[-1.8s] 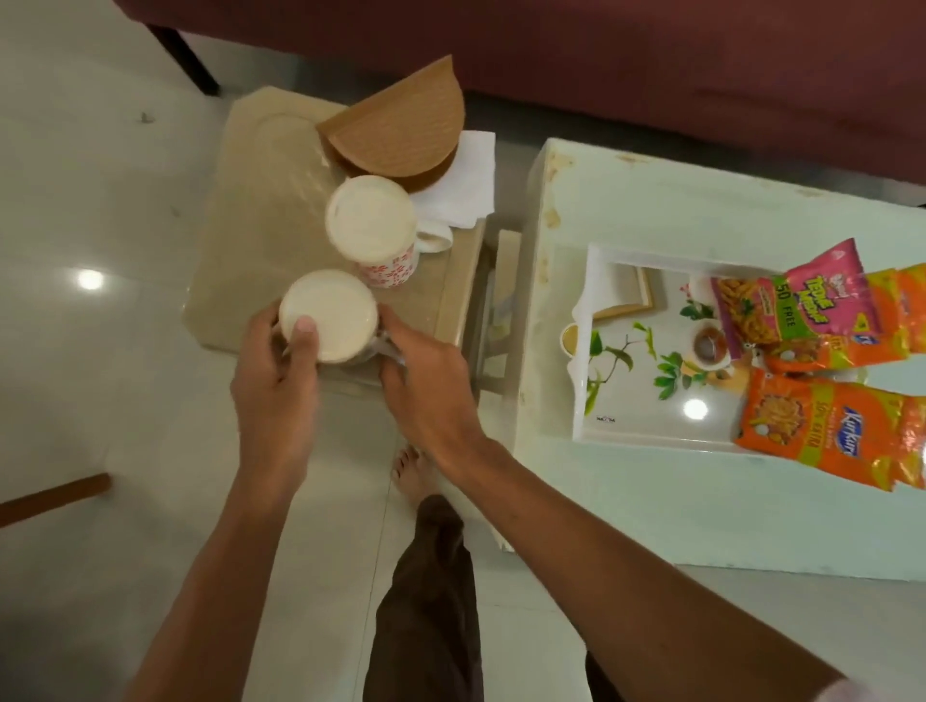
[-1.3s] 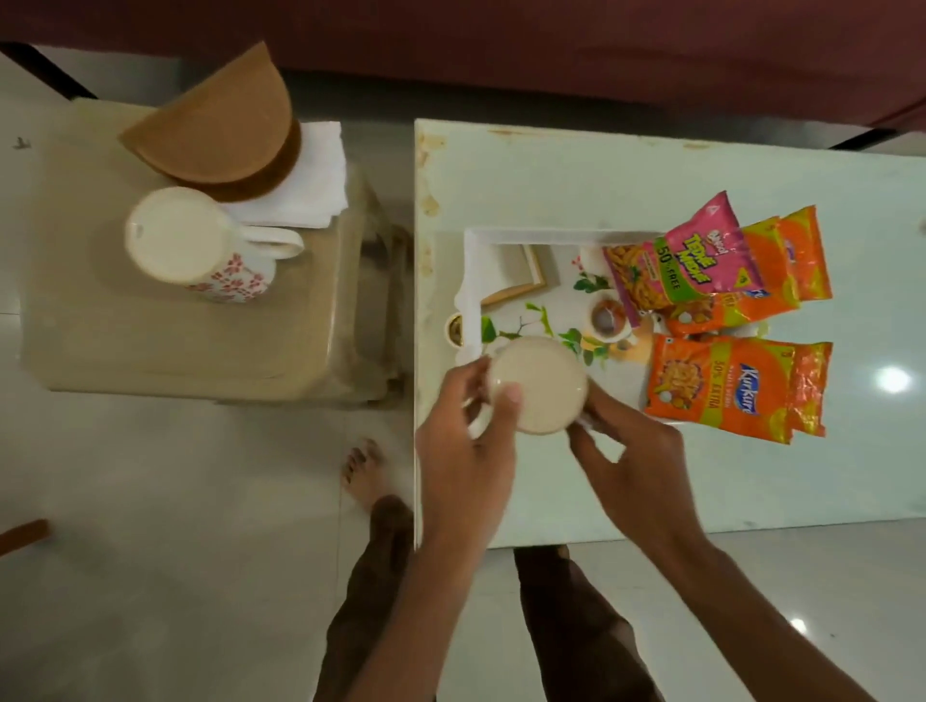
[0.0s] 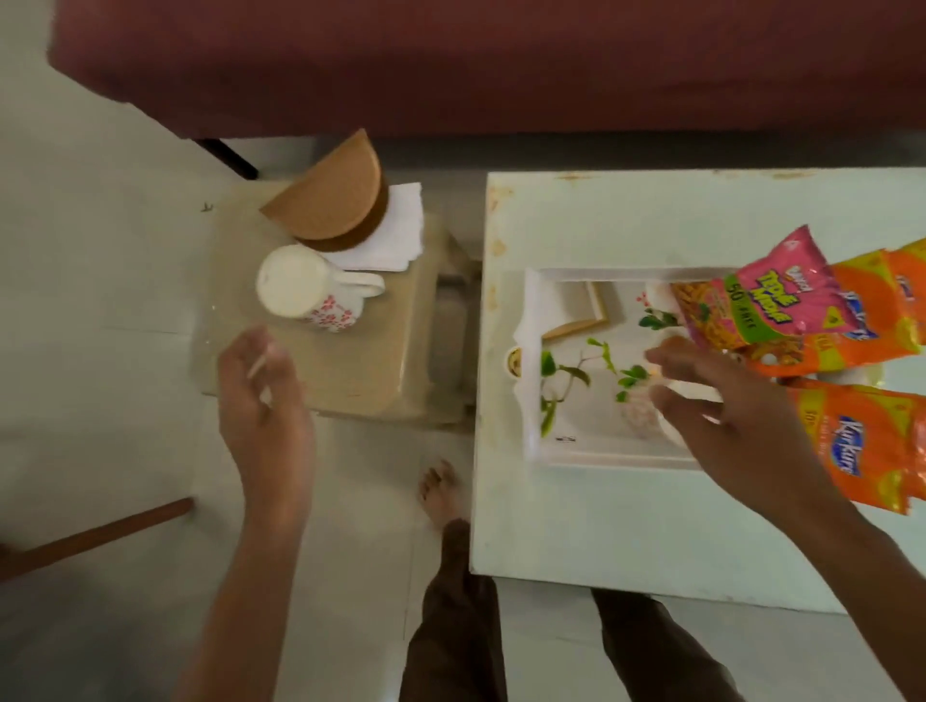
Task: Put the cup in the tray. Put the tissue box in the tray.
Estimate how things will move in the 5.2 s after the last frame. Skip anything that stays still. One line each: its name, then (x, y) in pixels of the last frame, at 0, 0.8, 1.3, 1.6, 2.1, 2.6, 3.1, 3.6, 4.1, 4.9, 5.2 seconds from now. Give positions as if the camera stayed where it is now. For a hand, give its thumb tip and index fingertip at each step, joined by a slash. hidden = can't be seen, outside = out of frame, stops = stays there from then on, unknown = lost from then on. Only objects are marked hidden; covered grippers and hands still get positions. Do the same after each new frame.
white mug with red flowers: (308, 287) (306, 289) (319, 300) (489, 310) (643, 322) (658, 324) stops
brown semicircular tissue holder: (333, 195) (333, 195) (333, 195) (333, 195) (333, 195) (333, 195) (333, 195) (333, 195) (342, 185) (480, 319) (547, 364)
left hand: (268, 344)/(263, 330) (263, 279)/(271, 258) (293, 299)/(291, 276) (467, 314)/(456, 278) (623, 321)/(615, 294) (641, 326)/(628, 302) (577, 317)/(570, 304) (336, 239)/(317, 201) (365, 231)/(341, 167) (453, 292)/(481, 280) (494, 324)/(546, 318)
right hand: (656, 391)/(644, 352) (265, 326)/(317, 263) (314, 328)/(347, 260) (503, 294)/(508, 254) (666, 316)/(670, 280) (682, 315)/(674, 282) (714, 303)/(713, 270) (464, 233)/(473, 208) (389, 274)/(398, 228) (556, 281)/(499, 293) (617, 332)/(553, 330)

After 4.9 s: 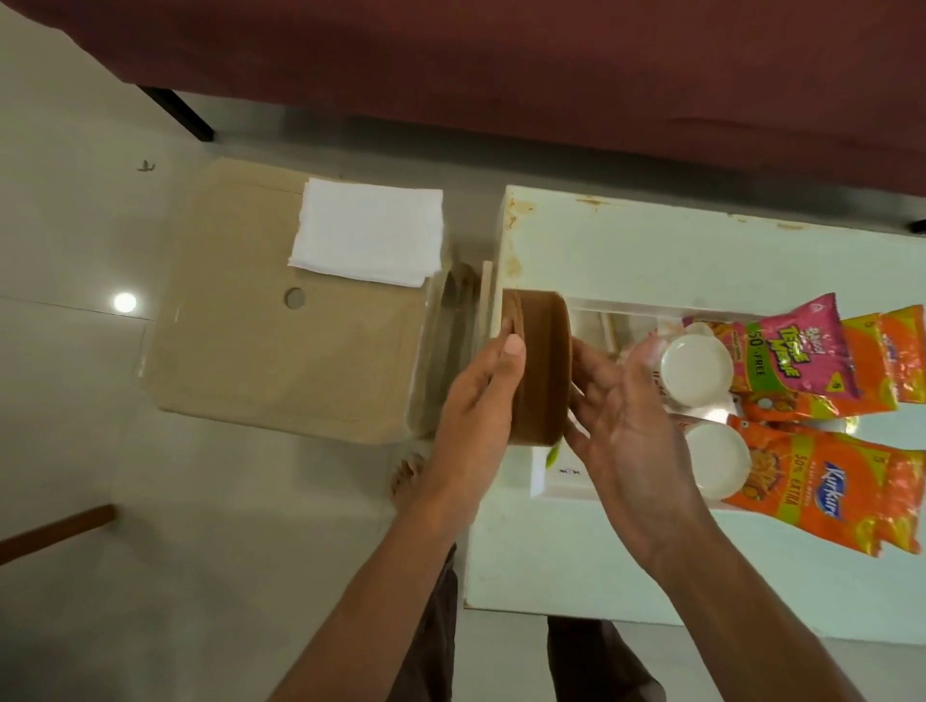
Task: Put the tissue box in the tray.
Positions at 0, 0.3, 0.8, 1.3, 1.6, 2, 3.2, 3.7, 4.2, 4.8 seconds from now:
brown semicircular tissue holder: (535, 366) (593, 416) stops
stack of white tissues: (369, 232) (369, 232) (369, 232) (369, 232) (369, 232) (374, 231) (605, 393) (625, 412) (599, 412) (604, 413)
left hand: (518, 340)/(536, 322) (551, 373)/(593, 364) (565, 366)/(588, 368) (504, 330)/(527, 330) (322, 240)/(327, 239) (305, 230)/(309, 223) (655, 333)/(631, 289) (617, 404)/(673, 386) (594, 372)/(632, 372) (571, 421)/(587, 376)
right hand: (637, 342)/(553, 337) (687, 397)/(614, 386) (685, 386)/(630, 375) (628, 404)/(624, 380) (481, 289)/(480, 277) (417, 228)/(436, 235) (549, 445)/(616, 369) (642, 447)/(660, 408) (622, 451)/(640, 430) (648, 469)/(656, 453)

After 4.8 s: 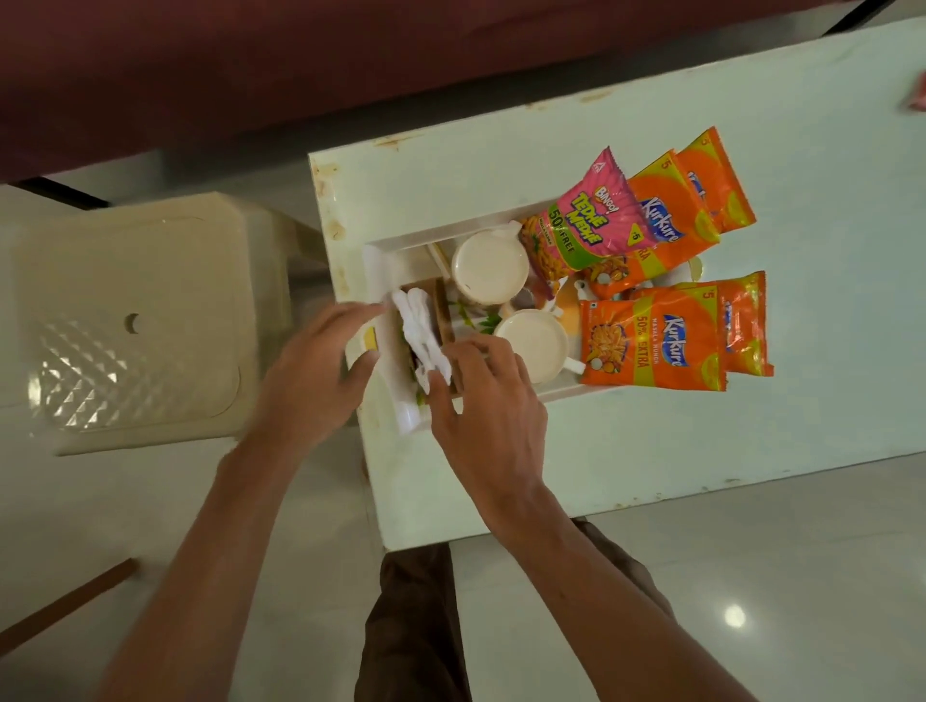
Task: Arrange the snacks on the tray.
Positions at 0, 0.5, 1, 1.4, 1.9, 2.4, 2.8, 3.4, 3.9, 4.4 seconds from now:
white mug with red flowers: (532, 344) (532, 344) (532, 344) (532, 344) (526, 347) (532, 346) (590, 333) (756, 309) (783, 303) (764, 307)
white mug with red flowers: (489, 268) (489, 268) (489, 268) (489, 268) (488, 270) (492, 268) (550, 247) (723, 219) (760, 212) (745, 220)
brown semicircular tissue holder: (434, 326) (434, 326) (434, 326) (434, 326) (438, 340) (441, 338) (486, 324) (641, 301) (679, 290) (672, 289)
stack of white tissues: (421, 334) (421, 341) (421, 341) (421, 341) (420, 339) (425, 339) (474, 324) (649, 295) (690, 281) (681, 284)
white printed serving tray: (524, 305) (524, 305) (524, 305) (526, 313) (524, 312) (529, 310) (580, 297) (733, 276) (763, 270) (752, 270)
left hand: (374, 350)/(379, 305) (418, 428)/(406, 388) (360, 343)/(334, 327) (364, 328)/(361, 318) (371, 329)/(367, 320) (385, 336)/(369, 319) (419, 321)/(404, 303) (575, 295)/(561, 277) (614, 280)/(597, 264) (606, 285)/(590, 269)
right hand: (436, 371)/(448, 354) (746, 309)/(738, 289) (773, 231)/(759, 231) (730, 248)/(708, 249) (690, 263)/(675, 250) (693, 265)/(678, 248) (755, 249)/(736, 227) outside/(906, 210) outside outside/(916, 212)

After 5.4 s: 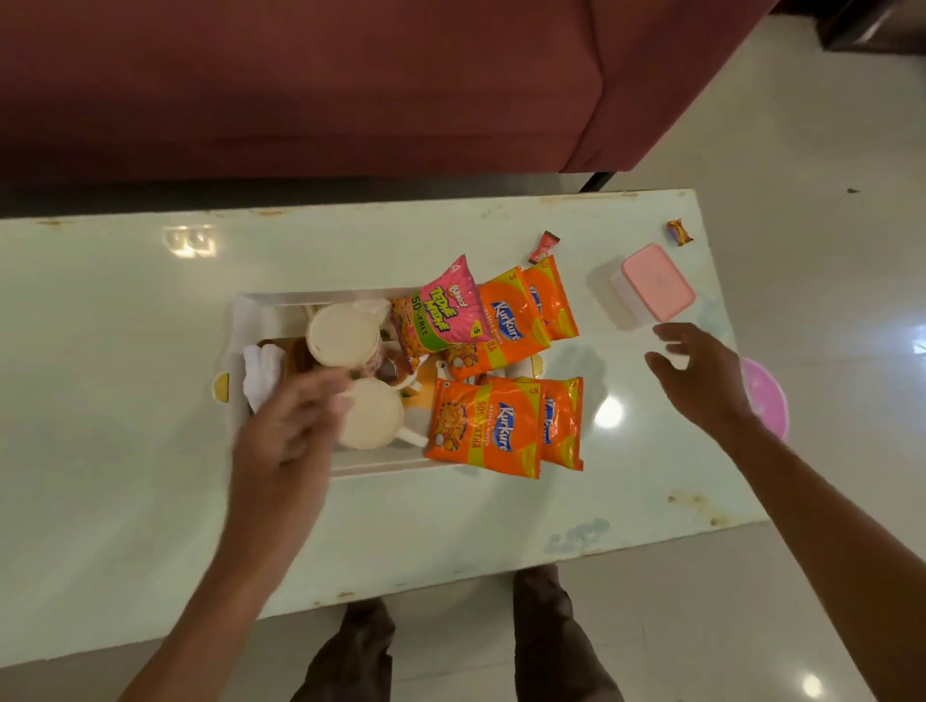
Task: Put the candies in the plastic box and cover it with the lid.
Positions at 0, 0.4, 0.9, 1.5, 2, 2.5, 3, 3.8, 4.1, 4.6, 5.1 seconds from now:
clear plastic box: (644, 291) (644, 291) (679, 304) (690, 415) (667, 399) (658, 396) (620, 409) (599, 420) (607, 428) (598, 426) (615, 445)
pink plastic lid: (657, 282) (657, 282) (690, 299) (718, 405) (712, 389) (698, 376) (716, 362) (661, 366) stops
red wrapped candy: (707, 378) (707, 378) (707, 378) (707, 378) (707, 378) (707, 378) (709, 376) (711, 372) (700, 368) (622, 401) (587, 412)
left hand: (342, 398)/(349, 374) (584, 334)/(591, 331) (601, 337)/(608, 332) (666, 349)/(701, 369) (644, 362)/(646, 352) (644, 359)/(634, 347) (596, 370)/(615, 360) (577, 377)/(589, 363) (584, 382)/(599, 364) (560, 384)/(601, 366) (568, 399)/(625, 393)
right hand: (652, 358)/(658, 334) (661, 331)/(644, 245) (673, 354)/(670, 257) (746, 436)/(712, 376) (743, 450)/(716, 372) (744, 426)/(708, 374) (744, 378)/(733, 371) (710, 371)/(728, 382) (704, 370)/(707, 377) (664, 411)/(662, 401) (637, 419)/(626, 396)

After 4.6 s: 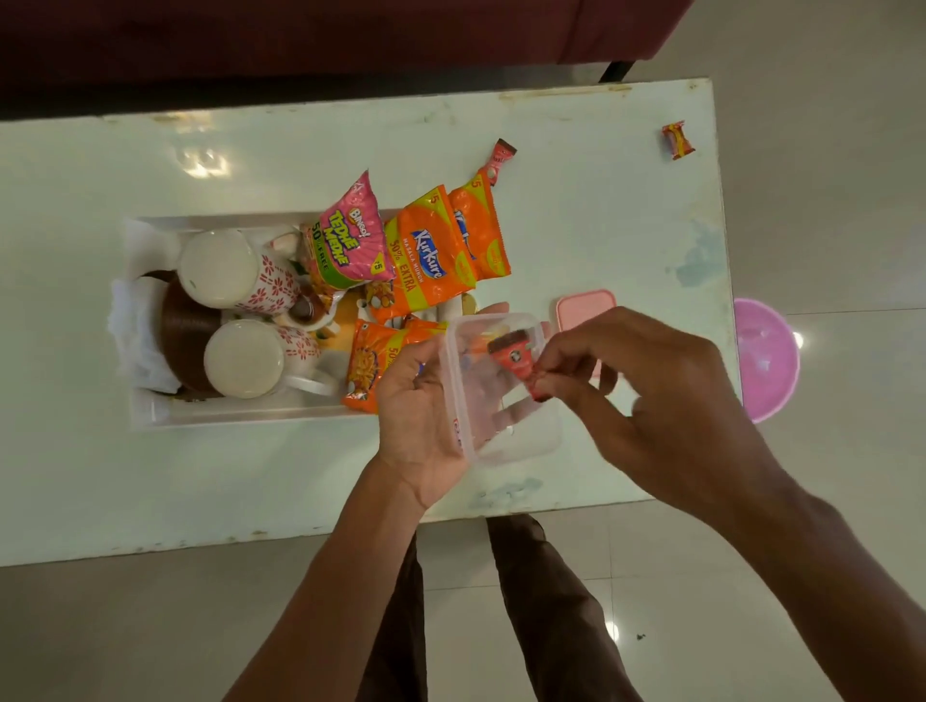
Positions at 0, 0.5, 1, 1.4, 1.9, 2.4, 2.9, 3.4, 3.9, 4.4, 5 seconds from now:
clear plastic box: (501, 388) (505, 415) (536, 378) (568, 372) (528, 364) (509, 364) (507, 382) (466, 400) (409, 376) (433, 378) (462, 410)
red wrapped candy: (519, 362) (487, 373) (524, 330) (553, 317) (511, 314) (499, 323) (478, 342) (445, 347) (383, 331) (411, 334) (439, 368)
yellow-orange wrapped candy: (677, 139) (677, 139) (677, 139) (676, 133) (657, 152) (512, 393) (483, 362) (453, 375) (397, 356) (421, 358) (448, 390)
red wrapped candy: (498, 159) (498, 159) (498, 159) (498, 159) (498, 159) (498, 159) (498, 159) (498, 159) (533, 160) (412, 407) (460, 435)
left hand: (446, 338)/(507, 317) (448, 357)/(516, 354) (496, 317)/(559, 308) (504, 313)/(578, 289) (474, 307)/(537, 289) (454, 311)/(522, 308) (450, 333)/(507, 320) (406, 342)/(481, 320) (358, 325)/(428, 297) (365, 329)/(417, 316) (402, 363)/(467, 339)
right hand: (546, 381)/(544, 368) (530, 385)/(515, 358) (689, 167)/(689, 155) (656, 136)/(687, 114) (647, 157)/(657, 133) (502, 401)/(494, 370) (486, 379)/(483, 331) (508, 163)/(503, 136) (537, 172)/(542, 164) (437, 408)/(426, 392) (567, 343)/(575, 324)

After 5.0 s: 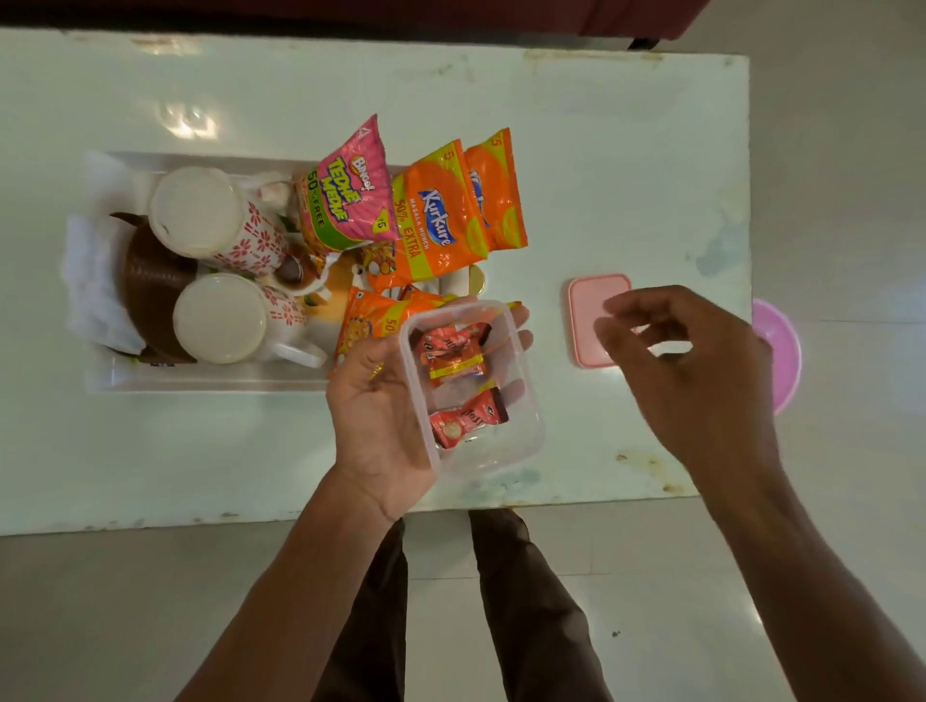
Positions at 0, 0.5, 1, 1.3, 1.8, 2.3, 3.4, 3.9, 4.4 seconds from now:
clear plastic box: (472, 391) (486, 421) (494, 407) (489, 402) (492, 386) (509, 414) (569, 399) (598, 281) (579, 275)
pink plastic lid: (599, 318) (597, 299) (591, 295) (506, 385) (500, 369) (512, 408) (573, 394) (599, 277) (579, 273)
red wrapped candy: (450, 342) (464, 373) (461, 364) hidden hidden hidden hidden hidden hidden
yellow-orange wrapped candy: (456, 368) (477, 399) (479, 387) hidden hidden hidden hidden hidden hidden
red wrapped candy: (467, 418) (497, 447) (501, 431) hidden hidden hidden hidden hidden hidden
left hand: (407, 333)/(482, 311) (423, 354)/(492, 341) (425, 355)/(476, 326) (417, 343)/(478, 327) (416, 331)/(477, 300) (432, 290)/(464, 348) (522, 285)/(554, 341) (576, 266)/(572, 231) (598, 240)/(597, 260)
right hand: (598, 321)/(608, 301) (556, 307)/(605, 264) (605, 342)/(654, 322) (496, 457)/(561, 413) (544, 398)/(526, 364) (597, 324)/(538, 396) (646, 312)/(564, 347) (674, 216)/(610, 244) (645, 219)/(584, 250)

